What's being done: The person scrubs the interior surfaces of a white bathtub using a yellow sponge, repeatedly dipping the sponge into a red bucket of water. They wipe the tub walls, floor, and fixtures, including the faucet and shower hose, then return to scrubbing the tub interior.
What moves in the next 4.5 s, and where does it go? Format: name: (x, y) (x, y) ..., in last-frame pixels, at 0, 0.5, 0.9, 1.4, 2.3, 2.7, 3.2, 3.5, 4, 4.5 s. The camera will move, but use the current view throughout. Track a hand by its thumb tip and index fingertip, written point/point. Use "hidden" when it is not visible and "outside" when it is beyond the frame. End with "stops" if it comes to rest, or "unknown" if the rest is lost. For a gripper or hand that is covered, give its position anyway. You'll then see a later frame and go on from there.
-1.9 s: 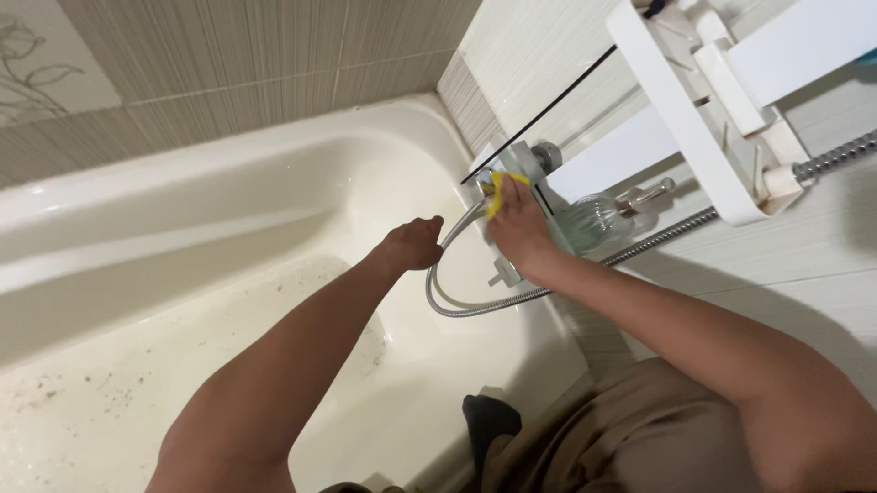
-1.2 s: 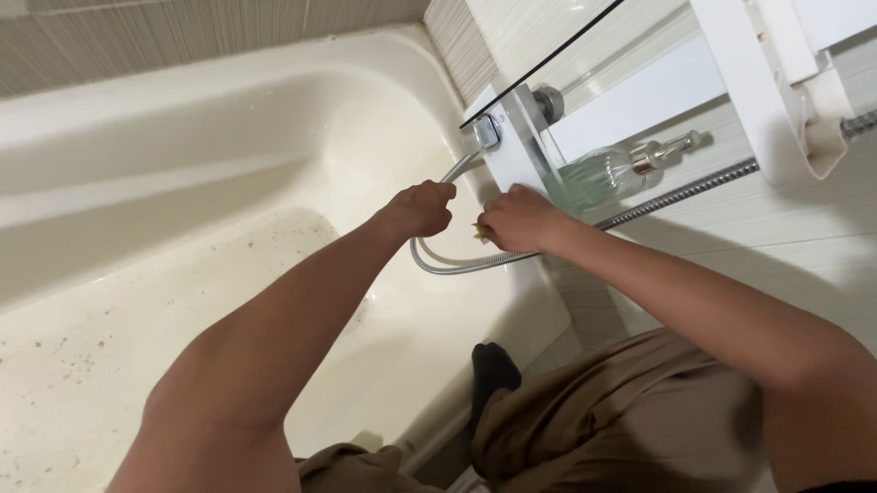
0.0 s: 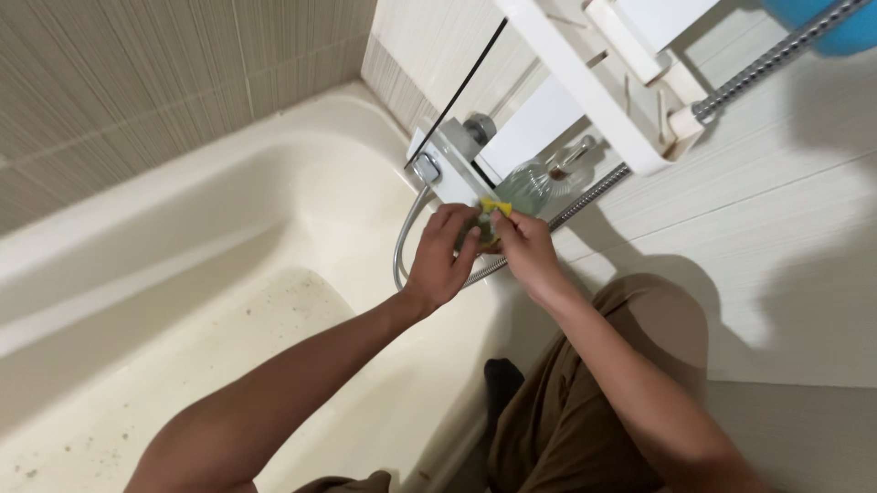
yellow sponge with gray-green scouring side: (488, 225) (453, 113) (572, 106) outside (638, 157) (660, 162) (652, 174) (646, 157) outside (623, 170)
left hand: (475, 232)/(476, 213) (460, 126)/(457, 133) (594, 129)/(557, 65) (511, 1)/outside (644, 170)/(652, 138) (650, 154)/(661, 135) (589, 96)/(594, 77) (547, 50)/(548, 39) (490, 18)/(491, 17) (477, 56)/(480, 49)
right hand: (497, 214)/(481, 220) (527, 229)/(528, 210) (635, 176)/(643, 144) (623, 170)/(626, 140) (600, 205)/(647, 175) (654, 175)/(678, 146) (625, 188)/(677, 159) (621, 184)/(654, 151) (522, 60)/(521, 32) (645, 204)/(626, 174)

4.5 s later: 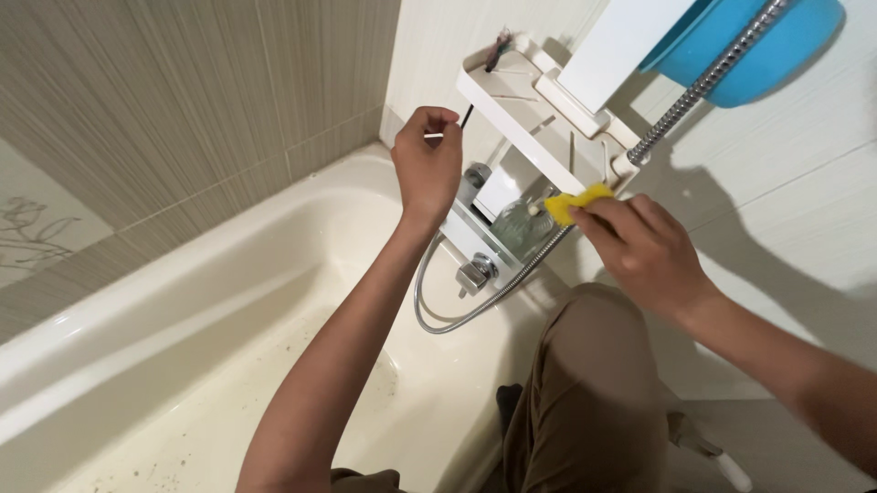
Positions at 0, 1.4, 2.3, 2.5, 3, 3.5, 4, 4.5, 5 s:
yellow sponge with gray-green scouring side: (575, 204) (554, 221) (535, 244) (517, 259) (470, 242) (448, 212) (479, 231) (442, 238) (455, 259)
left hand: (451, 125)/(454, 119) (531, 204)/(541, 199) (527, 201)/(535, 189) (505, 201)/(511, 190) (430, 199)/(453, 189) (395, 210)/(421, 198) (476, 237)/(476, 229) (461, 239)/(439, 244) (467, 259)/(453, 264)
right hand: (598, 230)/(577, 207) (553, 217)/(550, 216) (531, 245)/(531, 234) (520, 261)/(517, 255) (484, 260)/(474, 237) (461, 222)/(448, 207) (485, 233)/(485, 217) (492, 267)/(493, 263) (487, 302)/(503, 299)

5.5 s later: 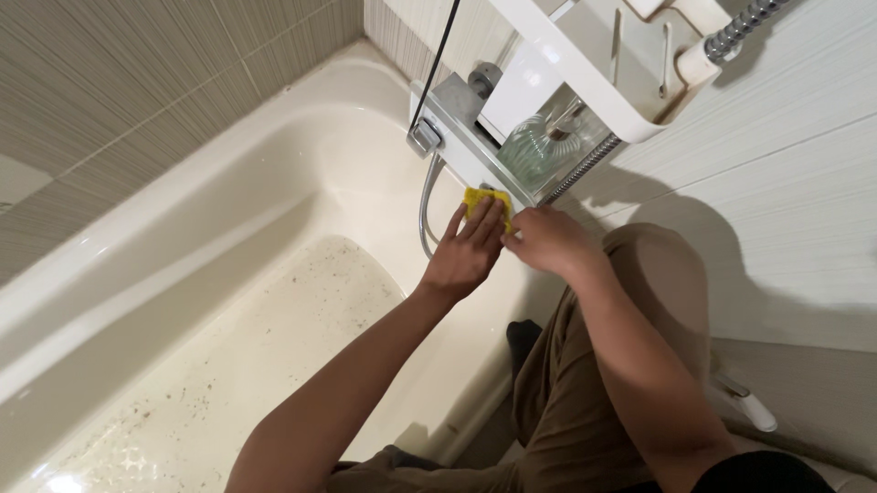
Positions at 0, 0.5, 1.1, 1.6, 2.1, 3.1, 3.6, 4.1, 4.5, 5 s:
yellow sponge with gray-green scouring side: (488, 207) (488, 200) (471, 206) (484, 208) (492, 210) (454, 183) (476, 160) (471, 165) (497, 208) (489, 209)
left hand: (496, 243)/(496, 215) (494, 211)/(483, 197) (471, 214)/(466, 197) (494, 228)/(470, 185) (489, 230)/(474, 193) (443, 170)/(438, 174) (480, 170)/(463, 152) (466, 152)/(460, 151) (498, 203)/(481, 203) (483, 216)/(482, 197)
right hand: (505, 240)/(521, 236) (517, 237)/(526, 245) (508, 237)/(518, 245) (502, 261)/(519, 275) (500, 248)/(513, 261) (476, 228)/(484, 229) (483, 244)/(491, 237) (473, 224)/(484, 217) (483, 219)/(487, 194) (482, 215)/(483, 201)

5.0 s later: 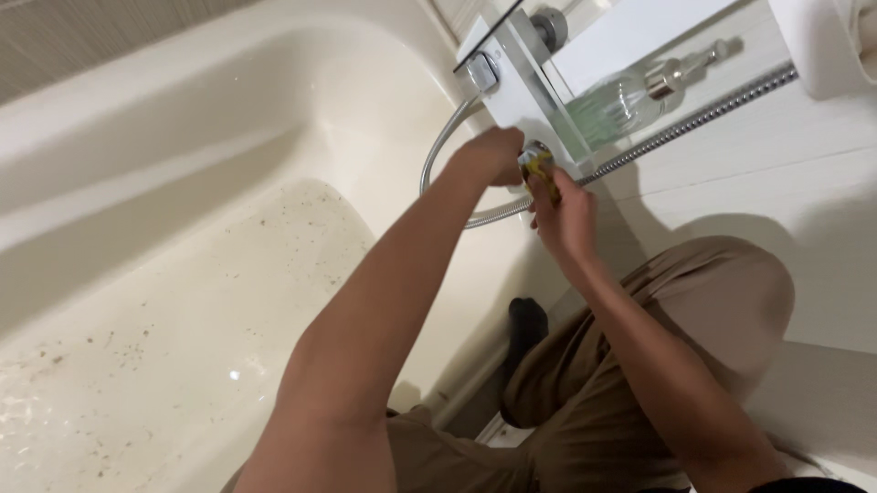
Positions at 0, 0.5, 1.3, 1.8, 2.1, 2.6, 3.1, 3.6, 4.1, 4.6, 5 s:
yellow sponge with gray-green scouring side: (539, 171) (541, 176) (526, 169) (455, 180) (496, 175) (499, 180) (499, 185) (486, 176) (535, 168) (523, 166) (530, 153)
left hand: (515, 181)/(515, 160) (533, 203)/(521, 163) (513, 186)/(509, 170) (460, 189)/(453, 185) (508, 209)/(490, 175) (500, 196)/(504, 175) (494, 187)/(501, 177) (479, 169)/(478, 171) (515, 159)/(515, 160) (490, 176)/(501, 163) (483, 183)/(493, 165)
right hand: (533, 176)/(532, 162) (534, 176)/(539, 155) (540, 186)/(555, 119) (513, 259)/(499, 208) (517, 274)/(495, 234) (516, 281)/(495, 242) (515, 293)/(499, 250) (519, 260)/(520, 225) (541, 176)/(545, 158) (520, 171)/(524, 158) (522, 158)/(530, 138)

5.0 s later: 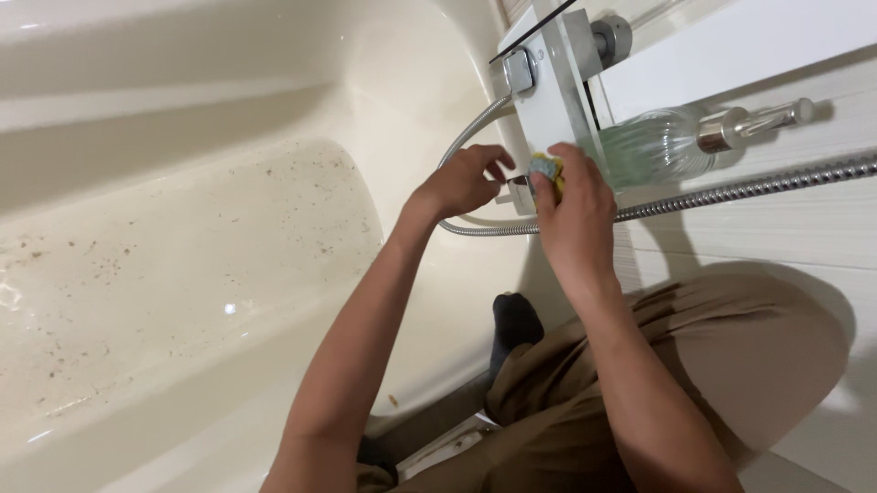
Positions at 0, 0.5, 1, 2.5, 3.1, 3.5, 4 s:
yellow sponge with gray-green scouring side: (547, 171) (516, 137) (505, 155) (542, 189) (520, 192) (509, 203) (503, 199)
left hand: (492, 189)/(510, 172) (495, 147)/(500, 142) (502, 145)/(505, 142) (530, 175)/(529, 170) (506, 182)/(492, 179) (507, 214)/(507, 190) (494, 215)/(494, 202)
right hand: (536, 174)/(551, 153) (524, 142)/(538, 112) (524, 154)/(531, 136) (549, 190)/(559, 176) (527, 190)/(534, 162) (540, 175)/(552, 150) (535, 207)/(546, 181)

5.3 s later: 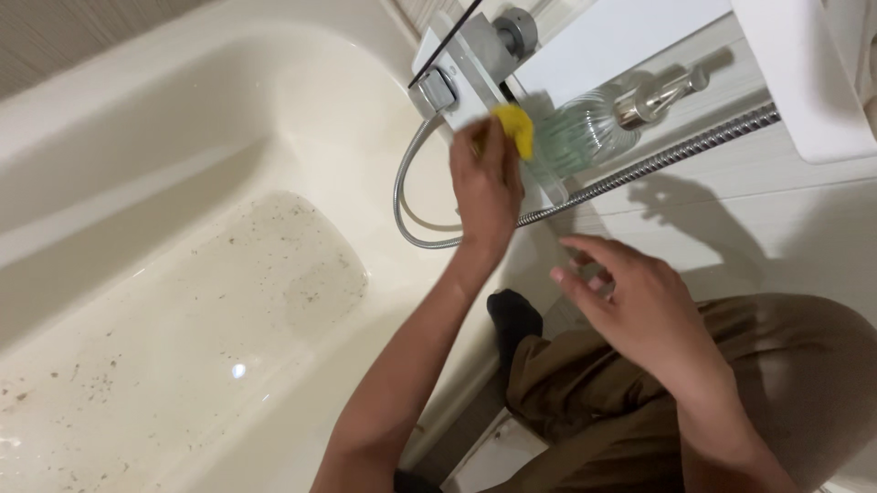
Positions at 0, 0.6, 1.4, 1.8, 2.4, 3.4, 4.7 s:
yellow sponge with gray-green scouring side: (513, 131) (567, 220) (600, 165) (610, 149) (630, 131) (626, 155) (643, 104)
left hand: (512, 144)/(498, 115) (541, 202)/(525, 217) (589, 177)/(556, 107) (588, 180)/(549, 114) (586, 183)/(548, 115) (563, 167)/(558, 104) (591, 160)/(600, 106)
right hand: (562, 278)/(570, 243) (580, 226)/(594, 203) (614, 156)/(601, 153) (647, 141)/(618, 116) (674, 155)/(658, 121) (637, 169)/(647, 147) (641, 119)/(642, 88)

